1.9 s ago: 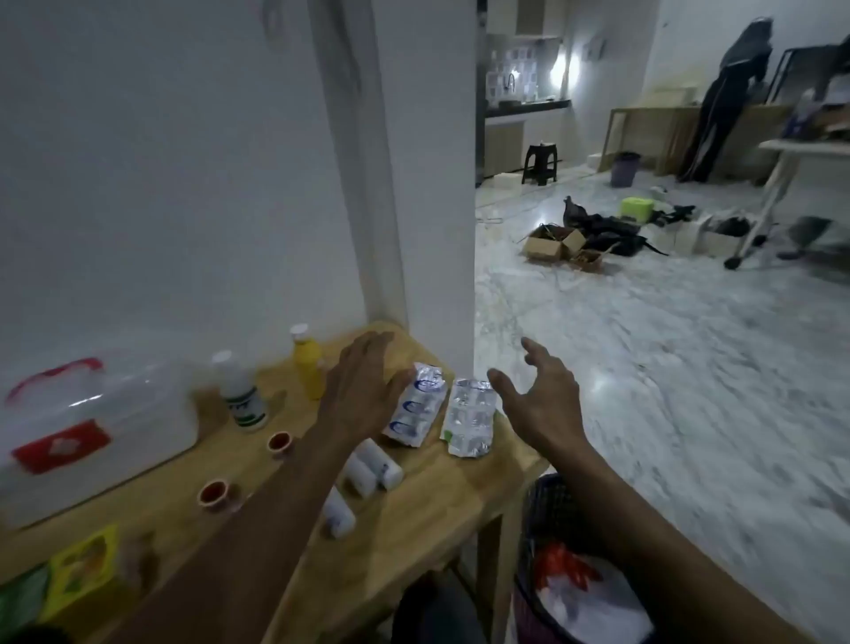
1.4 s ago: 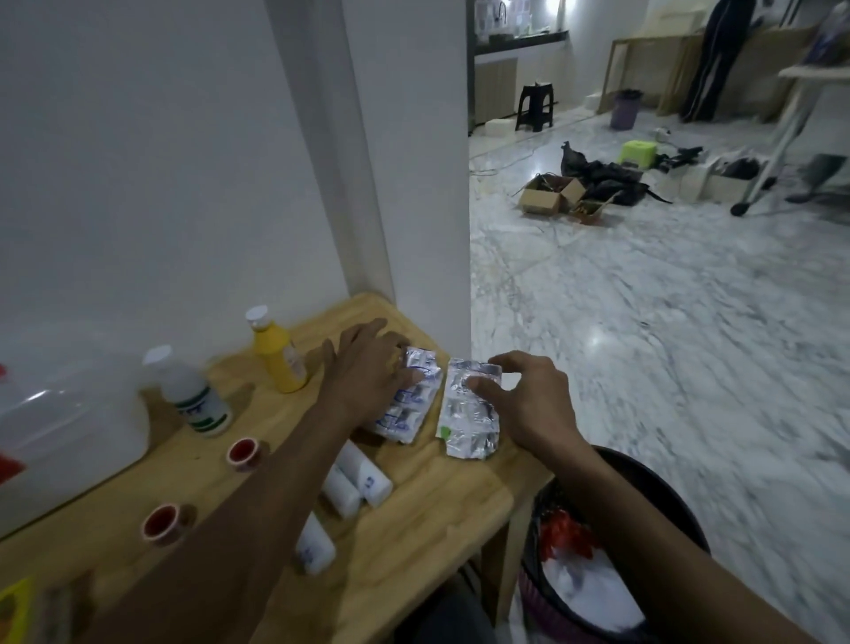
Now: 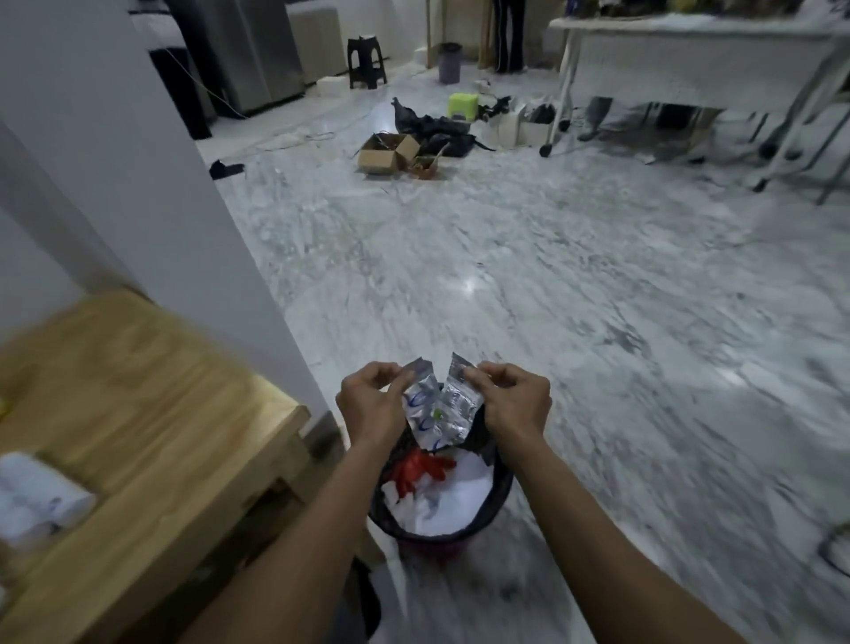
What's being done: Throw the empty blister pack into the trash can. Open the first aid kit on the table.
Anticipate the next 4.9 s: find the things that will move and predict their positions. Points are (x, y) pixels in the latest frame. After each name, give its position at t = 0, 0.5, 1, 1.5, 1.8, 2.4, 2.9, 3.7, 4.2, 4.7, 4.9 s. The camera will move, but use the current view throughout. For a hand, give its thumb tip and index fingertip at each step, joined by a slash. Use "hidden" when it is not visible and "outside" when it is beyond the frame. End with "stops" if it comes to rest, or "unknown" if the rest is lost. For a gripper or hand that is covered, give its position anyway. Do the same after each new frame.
silver blister pack with blue print: (422, 402) (418, 452) (431, 495) (431, 495) (431, 495) hidden hidden hidden hidden hidden hidden
silver blister pack with green mark: (457, 401) (448, 448) (455, 500) (455, 500) (455, 500) hidden hidden hidden hidden hidden hidden
left hand: (415, 371)/(406, 376) (411, 409)/(404, 410) (412, 406)/(390, 393) (414, 384)/(389, 372) (397, 328)/(368, 311) outside outside outside outside outside outside
right hand: (465, 368)/(477, 368) (448, 408)/(455, 410) (441, 411)/(468, 402) (443, 394)/(472, 381) (436, 330)/(466, 312) (57, 321)/(98, 293) outside outside outside outside outside

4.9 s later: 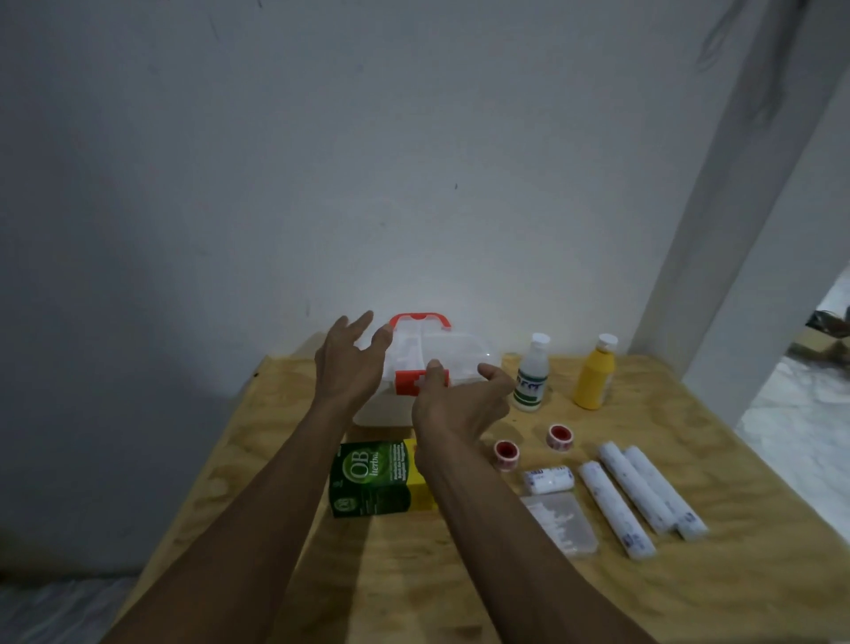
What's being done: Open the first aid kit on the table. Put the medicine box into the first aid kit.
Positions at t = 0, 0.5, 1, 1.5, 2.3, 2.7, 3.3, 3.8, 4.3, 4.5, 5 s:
first aid kit with clear lid and red latch: (422, 369) (421, 371) (420, 370) (420, 366) (424, 339) stops
green and yellow medicine box: (384, 477) (384, 477) (384, 477) (384, 477) (384, 477) (384, 477) (384, 477) (390, 476) (417, 456) (486, 381) (479, 344)
left hand: (385, 322)/(367, 307) (383, 324)/(367, 309) (384, 324)/(369, 308) (358, 305)/(339, 307) (401, 361)/(355, 325) (399, 365)/(365, 330) (410, 358)/(365, 327) (400, 362)/(369, 338) stops
right hand: (439, 362)/(481, 363) (439, 362)/(469, 365) (431, 376)/(438, 361) (437, 334)/(442, 326) (424, 207)/(440, 196) (435, 209)/(437, 202) (430, 377)/(435, 346) (398, 485)/(397, 429) (427, 475)/(426, 411) (499, 399)/(493, 346) (483, 337)/(482, 302)

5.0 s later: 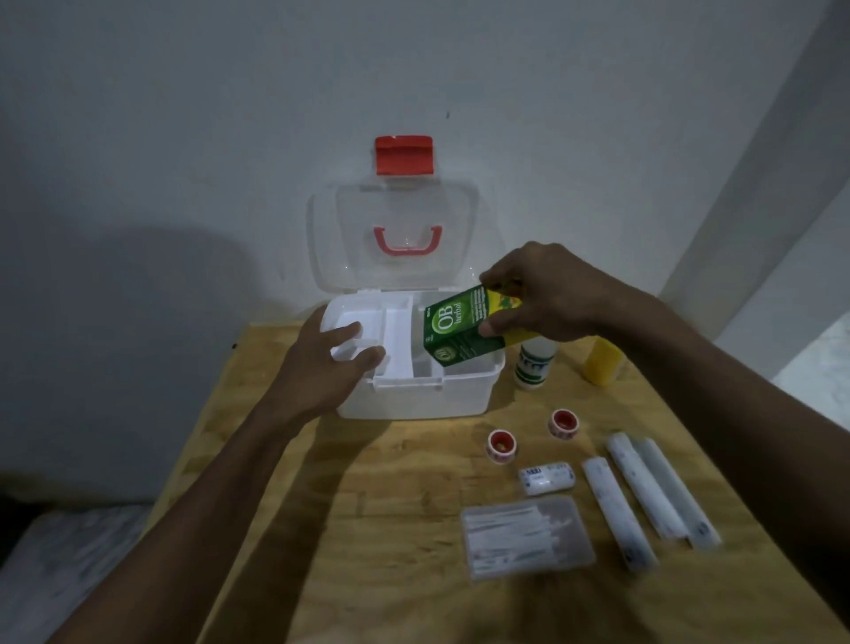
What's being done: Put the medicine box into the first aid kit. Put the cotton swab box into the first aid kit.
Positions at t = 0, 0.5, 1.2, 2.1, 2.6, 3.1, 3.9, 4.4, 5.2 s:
green and yellow medicine box: (474, 324) (441, 345) (442, 359) (426, 368) stops
clear cotton swab box: (526, 536) (526, 536) (526, 536) (526, 536) (526, 536) (525, 540) (521, 412) (449, 325) (434, 332)
right hand: (478, 321)/(479, 272) (427, 348)/(433, 314) (437, 333)/(419, 310) (398, 338)/(404, 291) (449, 320)/(451, 281) (534, 561)/(533, 488) (543, 459)/(541, 381) (470, 347)/(472, 304) (433, 342)/(427, 308)

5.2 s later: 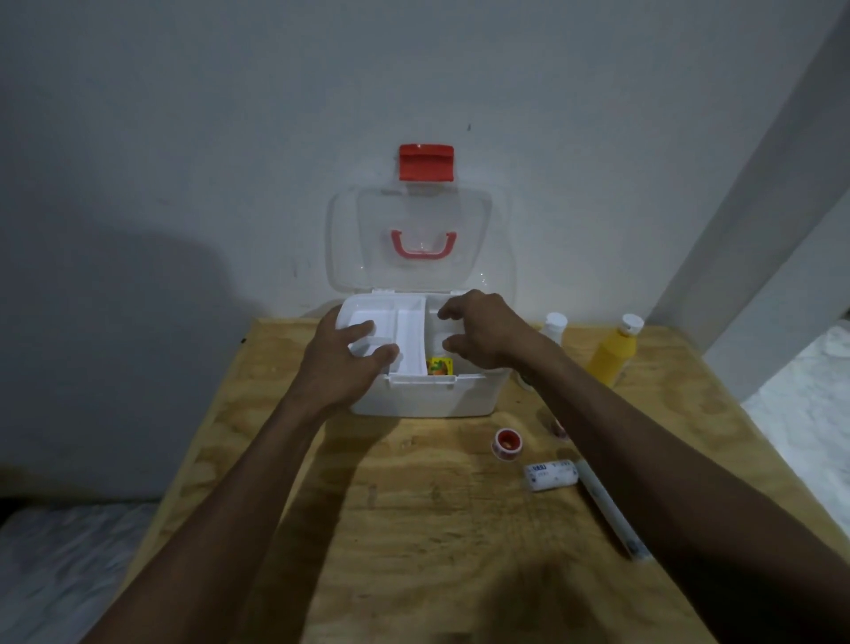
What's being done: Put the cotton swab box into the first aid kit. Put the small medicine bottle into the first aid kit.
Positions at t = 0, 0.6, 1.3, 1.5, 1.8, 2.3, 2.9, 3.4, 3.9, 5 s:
clear cotton swab box: (445, 332) (439, 335) (436, 342) hidden hidden hidden (478, 361) stops
small red and white tape roll: (507, 444) (507, 444) (507, 444) (507, 444) (507, 444) (507, 444) (507, 444) (507, 444) (509, 443) (349, 314)
small red and white tape roll: (559, 426) (559, 426) (559, 426) (559, 426) (559, 426) (559, 426) (559, 426) (559, 426) (565, 424) (414, 303)
left hand: (394, 340)/(367, 313) (395, 339)/(367, 312) (396, 339)/(367, 312) (395, 339)/(366, 310) (396, 338)/(366, 308) (396, 338)/(363, 307) (396, 342)/(368, 315) (472, 411)/(452, 386) (521, 451)/(519, 438) (356, 318)/(352, 313)
right hand: (445, 341)/(439, 308) (453, 335)/(445, 311) (425, 302)/(427, 273) (411, 312)/(419, 274) (410, 312)/(419, 275) (412, 312)/(419, 284) (535, 322)/(532, 294) (582, 417)/(585, 403) (569, 423)/(568, 420) (405, 298)/(410, 303)

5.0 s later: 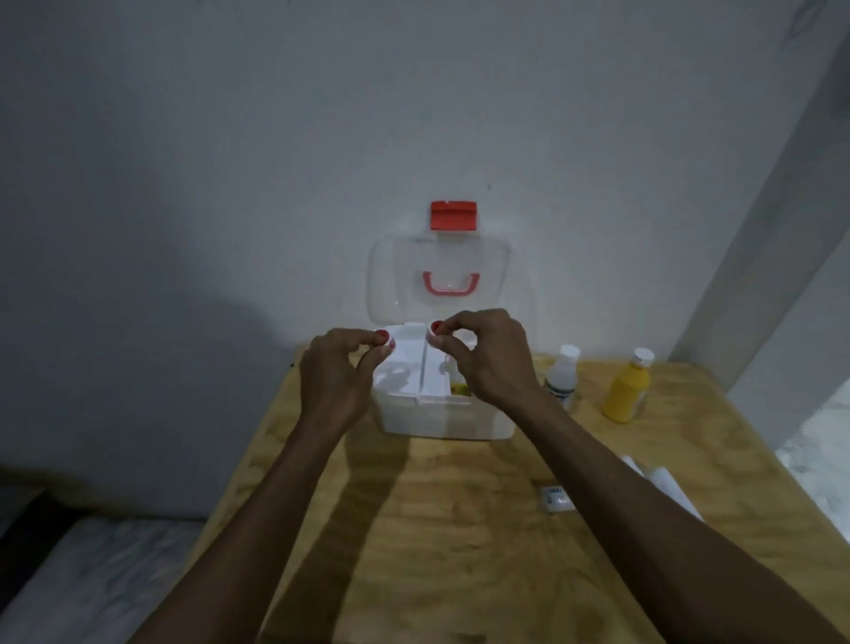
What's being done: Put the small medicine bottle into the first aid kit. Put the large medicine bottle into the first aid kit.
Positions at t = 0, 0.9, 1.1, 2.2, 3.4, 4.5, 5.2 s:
small red and white tape roll: (437, 331) (406, 340) stops
white bottle with green label: (562, 376) (562, 376) (562, 376) (562, 376) (571, 338) (490, 349) (488, 360)
yellow bottle with white cap: (628, 386) (628, 386) (628, 386) (628, 386) (638, 338) (501, 367) (501, 369)
left hand: (388, 342)/(385, 339) (397, 348)/(387, 340) (395, 350)/(386, 341) (590, 367)/(564, 329) (573, 302)/(558, 282) (502, 322)/(497, 308) (493, 335)/(495, 320)
right hand: (429, 326)/(434, 331) (397, 337)/(405, 334) (402, 337)/(409, 333) (633, 360)/(648, 340) (658, 305)/(663, 297) (505, 351)/(507, 342) (504, 355)/(507, 344)

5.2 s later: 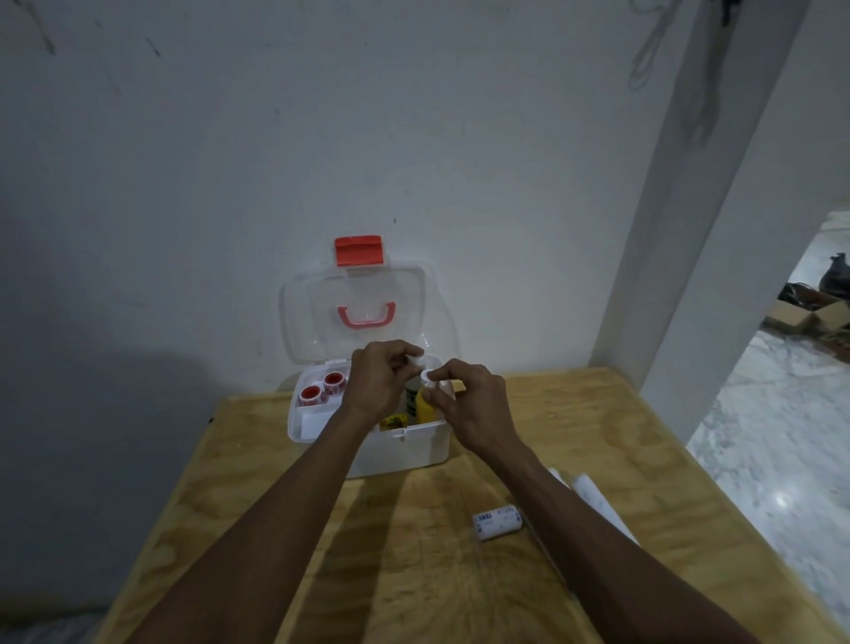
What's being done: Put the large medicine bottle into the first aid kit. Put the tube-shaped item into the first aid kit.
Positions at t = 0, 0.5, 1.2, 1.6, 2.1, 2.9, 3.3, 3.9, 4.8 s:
short white gauze roll: (497, 522) (497, 522) (501, 522) (501, 519) (441, 463) (311, 412) (326, 416) (329, 415) (326, 429)
long white gauze roll: (547, 548) (547, 548) (545, 527) (542, 533) (514, 484) (359, 378) (358, 389) (356, 393) (364, 407)
left hand: (417, 366)/(418, 351) (402, 363)/(404, 337) (516, 523)/(508, 520) (510, 524)/(517, 508) (444, 483)/(432, 457) (319, 408)/(312, 394) (327, 410)/(321, 396) (323, 409)/(319, 394) (552, 473)/(524, 447)
right hand: (427, 387)/(429, 375) (431, 390)/(435, 368) (546, 530)/(547, 509) (550, 535)/(540, 523) (518, 491)/(520, 472) (354, 369)/(370, 360) (345, 376)/(362, 372) (355, 383)/(363, 374) (588, 469)/(590, 453)

